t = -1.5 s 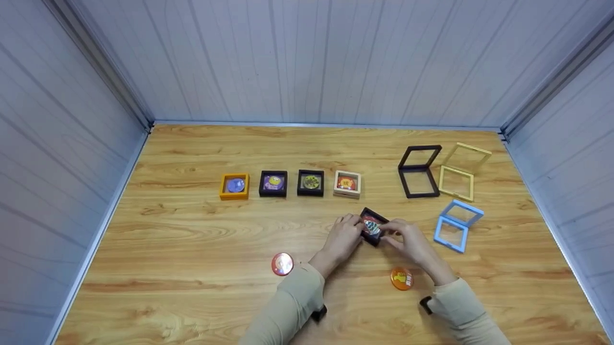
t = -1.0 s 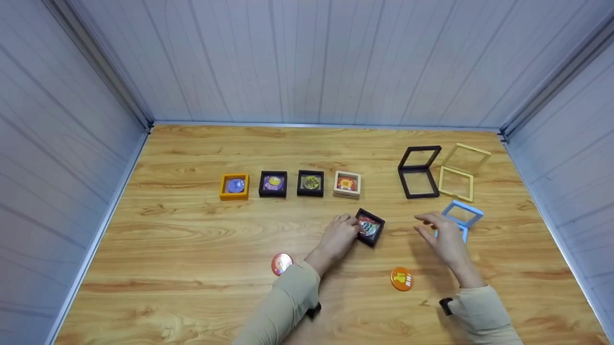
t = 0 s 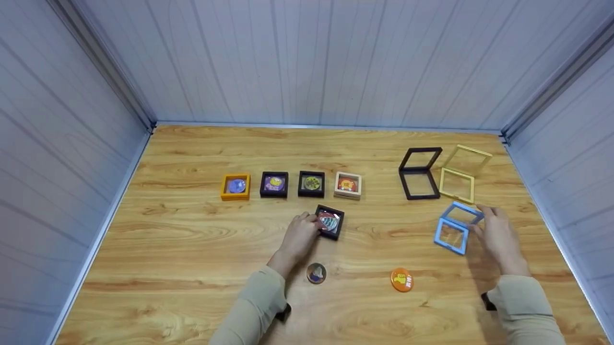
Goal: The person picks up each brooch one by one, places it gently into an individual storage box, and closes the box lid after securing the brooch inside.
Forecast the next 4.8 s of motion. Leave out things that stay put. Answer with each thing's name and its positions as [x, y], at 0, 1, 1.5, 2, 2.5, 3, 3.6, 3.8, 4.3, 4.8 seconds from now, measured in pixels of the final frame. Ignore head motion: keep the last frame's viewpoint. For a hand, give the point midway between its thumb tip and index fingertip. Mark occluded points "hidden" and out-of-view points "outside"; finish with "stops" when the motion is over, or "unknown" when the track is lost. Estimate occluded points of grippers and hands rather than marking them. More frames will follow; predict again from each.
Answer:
small black box with red and teal brooch: [328, 222] [278, 222] [257, 224] [241, 226] [228, 225] stops
light blue storage box: [457, 228] [438, 227] [416, 225] [399, 225] [383, 226] [377, 228] stops
left hand: [318, 227] [270, 229] [247, 232] [231, 233] [217, 234] [214, 233] [247, 233] [271, 241] [304, 259] [315, 271]
right hand: [472, 214] [456, 213] [433, 211] [414, 213] [397, 214] [390, 218] stops

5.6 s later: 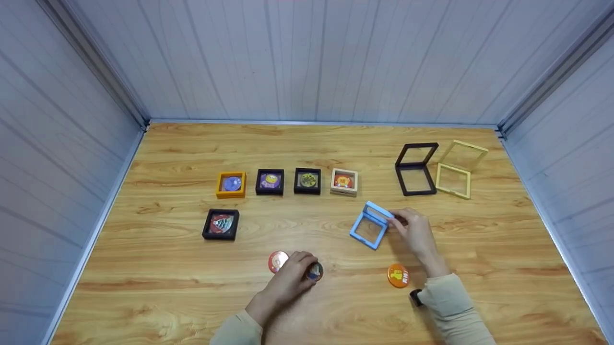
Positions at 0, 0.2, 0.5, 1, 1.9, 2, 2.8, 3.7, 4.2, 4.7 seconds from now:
dark round brooch with sailboat design: [314, 271] [314, 271] [322, 264] [344, 246] [366, 230] stops
left hand: [314, 268] [315, 267] [322, 260] [345, 242] [367, 226] [367, 226] [370, 225] [356, 230] stops
right hand: [386, 214] [386, 214] [386, 214] [386, 213] [386, 213] [386, 213] [385, 215] [384, 218] [377, 230] [370, 241]

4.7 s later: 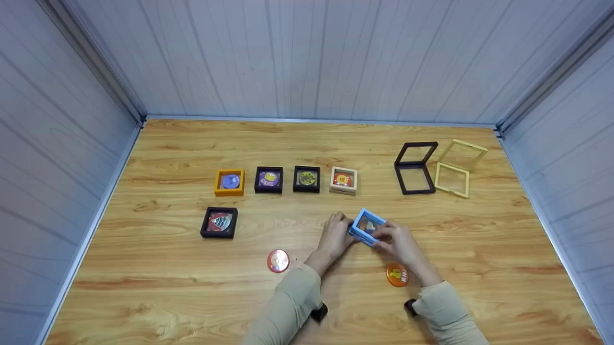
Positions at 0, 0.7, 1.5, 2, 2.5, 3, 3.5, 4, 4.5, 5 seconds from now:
light blue storage box: [368, 228] [368, 228] [371, 229] [369, 229] [360, 230] [348, 227] [333, 223] [318, 219] [301, 216] [284, 216]
dark round brooch with sailboat design: [369, 227] [369, 227] [371, 229] [369, 229] [360, 230] [348, 227] [333, 223] [318, 219] [301, 216] [284, 216]
large black storage box: [414, 168] [414, 168] [414, 168] [414, 168] [415, 168] [415, 168] [415, 170] [413, 175] [407, 184] [395, 199]
left hand: [354, 228] [354, 229] [360, 231] [360, 235] [352, 237] [340, 234] [327, 228] [312, 226] [297, 224] [280, 224]
right hand: [369, 240] [369, 242] [408, 201] [431, 158] [432, 147] [434, 147] [431, 151] [429, 159] [423, 170] [416, 184]

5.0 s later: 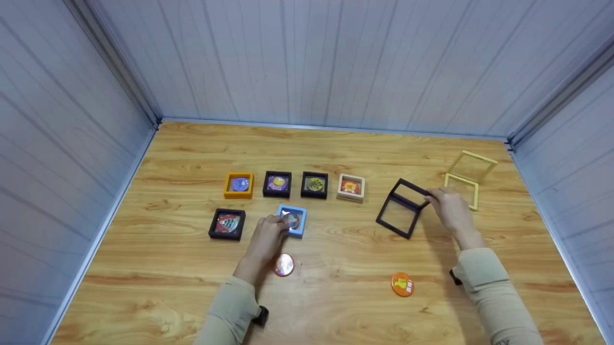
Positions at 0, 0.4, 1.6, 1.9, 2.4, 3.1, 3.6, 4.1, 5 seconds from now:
light blue storage box: [291, 220] [282, 221] [265, 223] stops
dark round brooch with sailboat design: [291, 220] [283, 221] [266, 223] stops
large black storage box: [402, 208] [395, 219] [366, 239] stops
red round brooch: [283, 265] [283, 265] [283, 265] [283, 265] [283, 265] [283, 265] [284, 265] [294, 263] [329, 251]
left hand: [287, 228] [278, 228] [260, 231] [258, 230] [270, 238] [285, 264] [286, 264] [295, 261] [330, 249]
right hand: [423, 193] [415, 203] [385, 226] stops

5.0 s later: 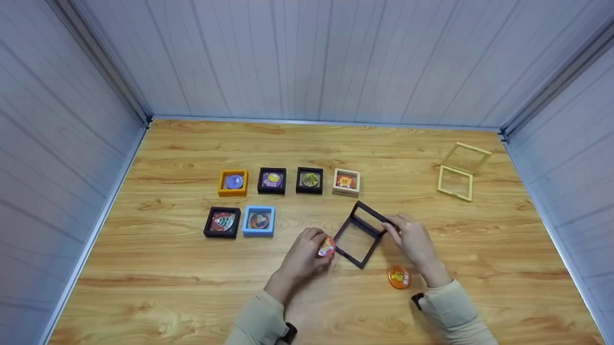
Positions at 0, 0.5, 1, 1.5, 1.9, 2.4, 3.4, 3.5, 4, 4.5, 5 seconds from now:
red round brooch: [325, 246] [346, 242] [356, 242] stops
left hand: [327, 244] [347, 240] [357, 238] [359, 238] [356, 238] [340, 241] [334, 244] [333, 244] [333, 245] [333, 244] [340, 247]
right hand: [380, 220] [380, 220] [380, 221] [379, 221] [379, 221] [377, 224] [361, 249] [360, 251] [355, 259] [355, 262] [370, 245]

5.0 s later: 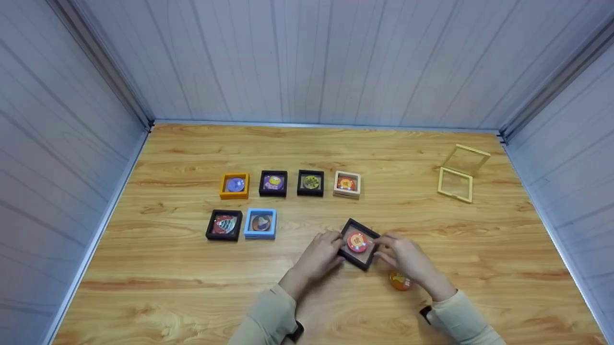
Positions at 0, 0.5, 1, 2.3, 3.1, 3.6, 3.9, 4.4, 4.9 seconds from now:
large black storage box: [358, 243] [359, 244] [353, 246] [319, 242] [311, 233] [311, 226] stops
red round brooch: [357, 242] [358, 243] [352, 245] [318, 241] [310, 232] [310, 225] stops
pale yellow storage box: [460, 173] [460, 173] [460, 173] [460, 173] [457, 173] [460, 179] [460, 181] [455, 184] [451, 190]
left hand: [342, 249] [346, 253] [342, 255] [311, 252] [304, 244] [305, 238] [305, 236] [307, 232] [330, 238]
right hand: [371, 247] [407, 211] [443, 173] [471, 155] [466, 158] [478, 168] [476, 170] [473, 176] [472, 185]

